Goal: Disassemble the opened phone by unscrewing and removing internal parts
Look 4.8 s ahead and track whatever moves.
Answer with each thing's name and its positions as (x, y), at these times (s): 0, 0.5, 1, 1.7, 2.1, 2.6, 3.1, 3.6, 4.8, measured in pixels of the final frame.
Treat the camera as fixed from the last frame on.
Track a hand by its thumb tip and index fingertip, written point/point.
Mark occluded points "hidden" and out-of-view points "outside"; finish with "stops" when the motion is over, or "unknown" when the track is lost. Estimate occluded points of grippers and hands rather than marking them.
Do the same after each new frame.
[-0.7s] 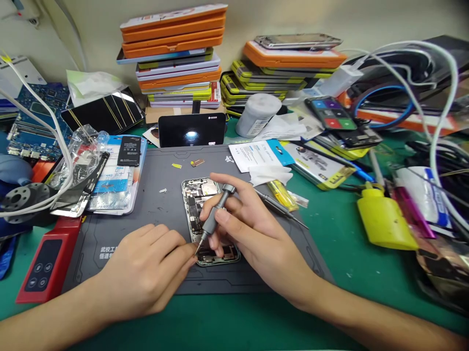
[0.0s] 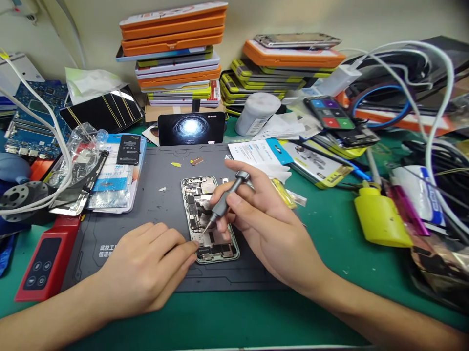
grey precision screwdriver: (223, 204) (234, 244) (223, 238) (223, 233) (227, 221) (222, 221) (223, 218) (224, 217) (237, 198)
left hand: (189, 255)/(197, 248) (192, 262)/(195, 252) (192, 262)/(195, 250) (192, 268)/(196, 252) (193, 267)/(197, 248) (193, 267)/(198, 246) (191, 269)/(199, 251) (191, 272)/(199, 254) (170, 229)/(153, 243)
right hand: (228, 193)/(226, 166) (219, 251)/(233, 225) (216, 246)/(217, 221) (216, 244)/(222, 211) (229, 218)/(233, 183) (223, 222)/(225, 186) (224, 215)/(224, 182) (224, 214)/(224, 183) (242, 181)/(243, 159)

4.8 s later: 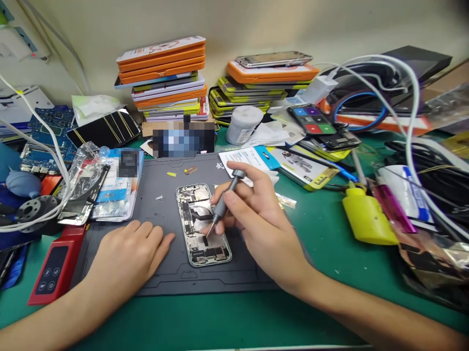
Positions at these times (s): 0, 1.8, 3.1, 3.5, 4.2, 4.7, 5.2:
grey precision screwdriver: (223, 204) (227, 203) (226, 205) (226, 204) (226, 203) (223, 208) (215, 231)
left hand: (168, 235)/(152, 249) (157, 323)/(157, 301) (190, 253)/(193, 254) (189, 254)/(193, 257) (187, 257)/(193, 249) (182, 266)/(192, 263) (187, 268)/(196, 252)
right hand: (225, 189)/(227, 169) (230, 189)/(233, 167) (227, 191)/(231, 168) (226, 192)/(230, 169) (225, 192)/(230, 170) (221, 203)/(226, 172) (210, 241)/(212, 214)

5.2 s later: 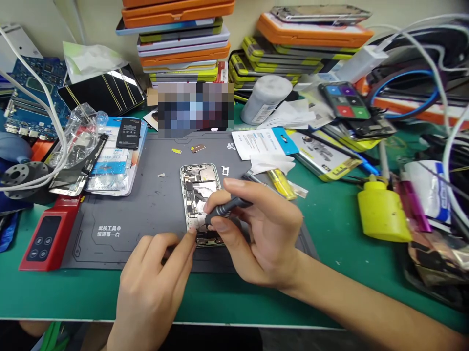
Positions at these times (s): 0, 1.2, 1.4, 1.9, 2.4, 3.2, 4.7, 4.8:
grey precision screwdriver: (224, 210) (209, 220) (200, 224) (204, 225) (203, 223) (203, 225) (206, 223) (206, 222)
right hand: (214, 221)/(227, 188) (206, 226)/(191, 205) (211, 229)/(184, 213) (214, 225)/(187, 209) (218, 223)/(191, 208) (218, 224)/(189, 208) (221, 218)/(192, 204) (217, 220)/(190, 200)

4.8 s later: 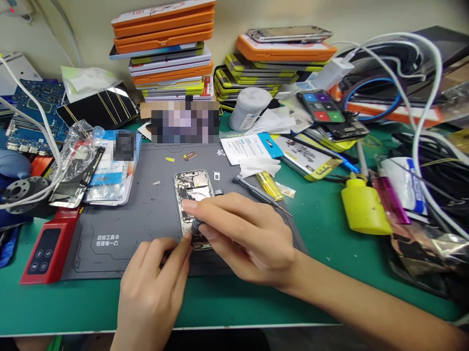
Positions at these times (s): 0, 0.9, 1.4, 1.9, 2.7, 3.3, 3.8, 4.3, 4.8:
grey precision screwdriver: (196, 226) (173, 234) (178, 228) (181, 226) (209, 190) (211, 195) (211, 196) (209, 192) (205, 196)
left hand: (181, 252)/(190, 238) (105, 273)/(124, 296) (115, 259)/(131, 264) (127, 248)/(130, 240) (187, 223)/(187, 230) (175, 217)/(181, 220) (167, 212)/(178, 212) (172, 215)/(179, 213) (175, 219)/(180, 218)
right hand: (208, 224)/(180, 207) (190, 236)/(178, 243) (186, 227)/(175, 223) (191, 221)/(182, 209) (210, 190)/(218, 151) (214, 199)/(225, 167) (212, 198)/(228, 184) (213, 194)/(221, 175) (212, 192)/(219, 173)

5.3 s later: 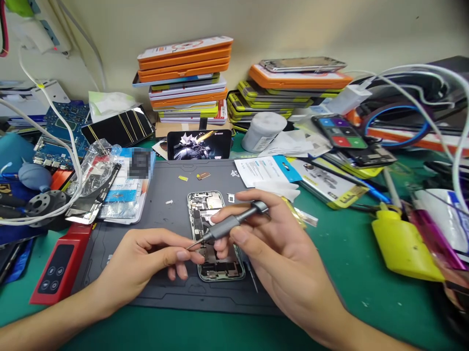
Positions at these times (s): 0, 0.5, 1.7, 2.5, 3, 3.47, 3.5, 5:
grey precision screwdriver: (226, 226) (245, 215) (218, 255) (209, 273) (206, 262) stops
left hand: (195, 251)/(199, 251) (188, 237)/(193, 250) (166, 221)/(147, 267) (166, 222)/(147, 267) (167, 222)/(149, 268) (167, 223)/(150, 270) stops
right hand: (235, 225)/(240, 204) (255, 208)/(257, 180) (217, 264)/(208, 236) (224, 271)/(198, 262) (230, 270)/(198, 257) (229, 260)/(197, 254) stops

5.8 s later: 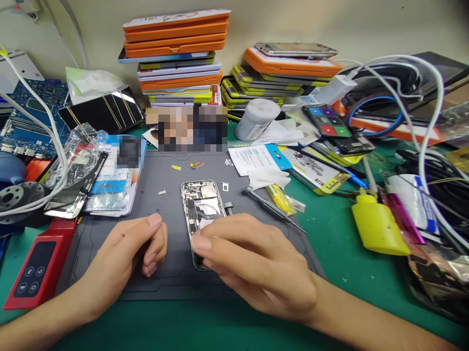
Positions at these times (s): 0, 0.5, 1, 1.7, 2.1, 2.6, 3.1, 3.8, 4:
grey precision screwdriver: (199, 255) (199, 253) (198, 257) (198, 255) (198, 254) (240, 212) (247, 195) (256, 200) (254, 196)
small silver metal bracket: (162, 192) (162, 192) (162, 192) (162, 192) (162, 192) (162, 192) (162, 192) (188, 226) (198, 239)
left hand: (160, 214)/(145, 267) (161, 213)/(145, 265) (160, 214)/(144, 266) (160, 214)/(144, 266) (166, 226)/(135, 268) (185, 267)/(152, 301) (148, 199)/(151, 199) (166, 205)/(164, 205) (188, 238)/(187, 240)
right hand: (223, 253)/(191, 247) (220, 255)/(186, 248) (219, 255)/(184, 250) (217, 253)/(186, 243) (216, 250)/(183, 242) (248, 213)/(262, 164) (260, 179)/(257, 139) (269, 181)/(263, 141) (265, 185)/(258, 146)

